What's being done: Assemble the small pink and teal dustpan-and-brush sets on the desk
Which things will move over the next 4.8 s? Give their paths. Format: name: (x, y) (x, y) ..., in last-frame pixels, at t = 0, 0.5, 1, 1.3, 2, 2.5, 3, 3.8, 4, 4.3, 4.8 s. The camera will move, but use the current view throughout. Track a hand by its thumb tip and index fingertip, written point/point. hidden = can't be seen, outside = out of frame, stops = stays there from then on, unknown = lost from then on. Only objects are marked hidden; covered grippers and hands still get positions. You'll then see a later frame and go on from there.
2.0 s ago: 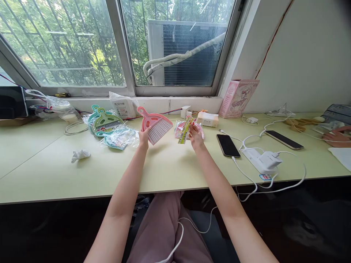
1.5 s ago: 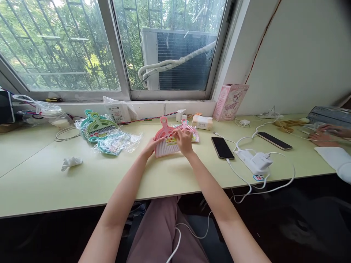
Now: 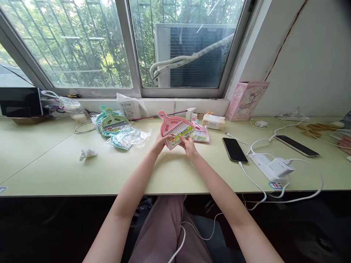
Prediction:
pink dustpan with brush: (175, 129) (182, 130) (183, 131) (175, 137) (174, 138) (178, 131) (185, 126) (185, 128) (185, 127) (184, 129) (190, 127)
yellow-green label card: (180, 136) (188, 133) (189, 133) (184, 137) (180, 139) (183, 134) (190, 132) (187, 136) (189, 135) (188, 136) (191, 134)
clear plastic bag: (137, 136) (136, 135) (154, 136) (152, 135) (159, 122) (174, 118) (184, 119) (186, 120) (186, 121) (185, 122) (189, 123)
left hand: (174, 136)/(172, 127) (145, 140)/(144, 135) (146, 138)/(150, 138) (160, 139)/(157, 139) (162, 132)/(165, 132) (156, 123)/(153, 121) (179, 132)/(180, 130) (184, 139)/(177, 130) (183, 139)/(176, 130) (181, 138)/(169, 125) (183, 137)/(174, 128)
right hand: (178, 134)/(180, 135) (186, 135)/(189, 133) (188, 135)/(190, 133) (183, 139)/(184, 136) (180, 140)/(181, 137) (184, 135)/(185, 133) (190, 133)/(192, 131) (196, 132)/(196, 132) (196, 131)/(196, 132) (188, 134)/(192, 132) (193, 133)/(197, 132)

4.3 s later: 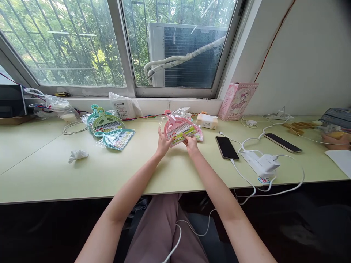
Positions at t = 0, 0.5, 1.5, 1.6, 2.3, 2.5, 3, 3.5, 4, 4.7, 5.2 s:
pink dustpan with brush: (179, 129) (184, 126) (177, 126) (177, 127) (175, 128) (175, 128) (175, 128) (166, 127) (159, 133) (163, 132) (165, 130)
yellow-green label card: (183, 135) (186, 134) (181, 135) (181, 135) (179, 136) (179, 136) (179, 137) (170, 135) (160, 139) (165, 140) (167, 138)
clear plastic bag: (179, 121) (184, 122) (178, 124) (178, 124) (175, 127) (175, 127) (176, 128) (166, 129) (159, 136) (163, 134) (165, 132)
left hand: (175, 137)/(164, 125) (177, 137)/(169, 128) (176, 135)/(174, 128) (176, 137)/(174, 128) (174, 137)/(171, 129) (174, 137)/(171, 129) (175, 137)/(172, 130) (165, 134)/(162, 129) (155, 138)/(157, 134) (161, 139)/(161, 137) (161, 138)/(163, 133)
right hand: (182, 134)/(186, 132) (188, 133)/(192, 132) (181, 134)/(184, 130) (181, 134)/(184, 131) (179, 136)/(182, 133) (178, 136)/(182, 133) (179, 137)/(183, 134) (181, 135)/(180, 134) (175, 137)/(172, 131) (179, 133)/(178, 136) (181, 132)/(179, 131)

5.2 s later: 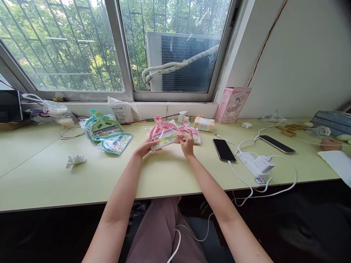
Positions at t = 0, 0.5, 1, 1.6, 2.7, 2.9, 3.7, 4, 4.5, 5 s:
pink dustpan with brush: (163, 134) (167, 134) (171, 128) (168, 128) (169, 130) (168, 130) (170, 132) (169, 133) stops
yellow-green label card: (166, 141) (168, 141) (172, 135) (167, 136) (168, 139) stops
clear plastic bag: (163, 135) (167, 136) (171, 129) (168, 129) (169, 132) (168, 132) (170, 133) (169, 133) stops
left hand: (160, 142)/(161, 136) (163, 140)/(163, 134) (166, 138)/(166, 133) (156, 132)/(156, 131) (158, 131)/(160, 136) (160, 133)/(160, 137) (159, 132)/(161, 137) (159, 133)/(160, 137) stops

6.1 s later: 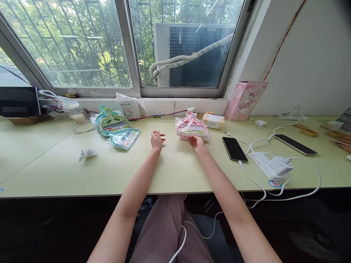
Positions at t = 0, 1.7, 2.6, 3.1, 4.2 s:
pink dustpan with brush: (190, 127) (194, 132) (199, 133) stops
yellow-green label card: (191, 132) (197, 138) (202, 140) stops
clear plastic bag: (190, 127) (194, 132) (199, 134) stops
teal dustpan: (124, 139) (129, 133) (174, 130) (178, 134) (167, 129)
teal hand brush: (125, 138) (129, 133) (173, 129) (179, 132) (166, 129)
colorful label card: (131, 140) (135, 133) (173, 139) (173, 142) (168, 137)
clear plastic wrapper: (124, 140) (129, 134) (175, 132) (178, 135) (167, 131)
left hand: (157, 131)/(160, 132) (137, 134)/(135, 131) (168, 136)/(169, 135) (168, 133)/(171, 132) (155, 129)/(159, 129)
right hand: (193, 135)/(191, 135) (186, 137)/(188, 129) (177, 141)/(173, 136) (175, 142)/(175, 142) (172, 144)/(168, 146)

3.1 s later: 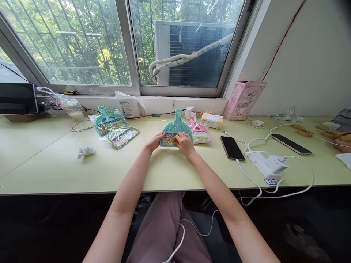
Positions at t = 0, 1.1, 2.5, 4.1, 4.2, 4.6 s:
teal dustpan: (177, 132) (166, 127) (176, 130) (155, 128) (160, 132) (178, 141)
teal hand brush: (178, 131) (165, 127) (175, 129) (153, 129) (159, 132) (176, 141)
colorful label card: (172, 140) (167, 135) (180, 136) (171, 156) stops
clear plastic wrapper: (177, 134) (166, 130) (177, 134) hidden hidden (147, 126)
left hand: (167, 131)/(170, 131) (154, 128)/(158, 128) (168, 131)/(170, 132) (143, 125)/(148, 123) (150, 125)/(153, 125) (176, 130)/(176, 134)
right hand: (174, 141)/(174, 141) (171, 143)/(167, 145) (184, 132)/(186, 133) (175, 142)/(177, 134) (180, 135)/(180, 130) (178, 134)/(180, 133)

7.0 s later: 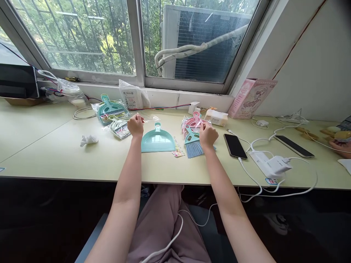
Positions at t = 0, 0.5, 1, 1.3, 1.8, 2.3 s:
teal dustpan: (158, 141) (158, 141) (162, 125) (164, 128) (180, 136) (181, 135)
teal hand brush: (193, 143) (193, 143) (192, 142) (193, 134) (180, 136) (181, 135)
left hand: (137, 113)/(144, 120) (156, 132)/(153, 133) (153, 114)/(154, 117) (157, 118)/(158, 120) (178, 126)/(182, 126) (181, 126)/(182, 124)
right hand: (204, 125)/(202, 126) (196, 134)/(197, 133) (197, 130)/(196, 130) (201, 124)/(197, 120) (188, 127)/(187, 123) (185, 125)/(185, 126)

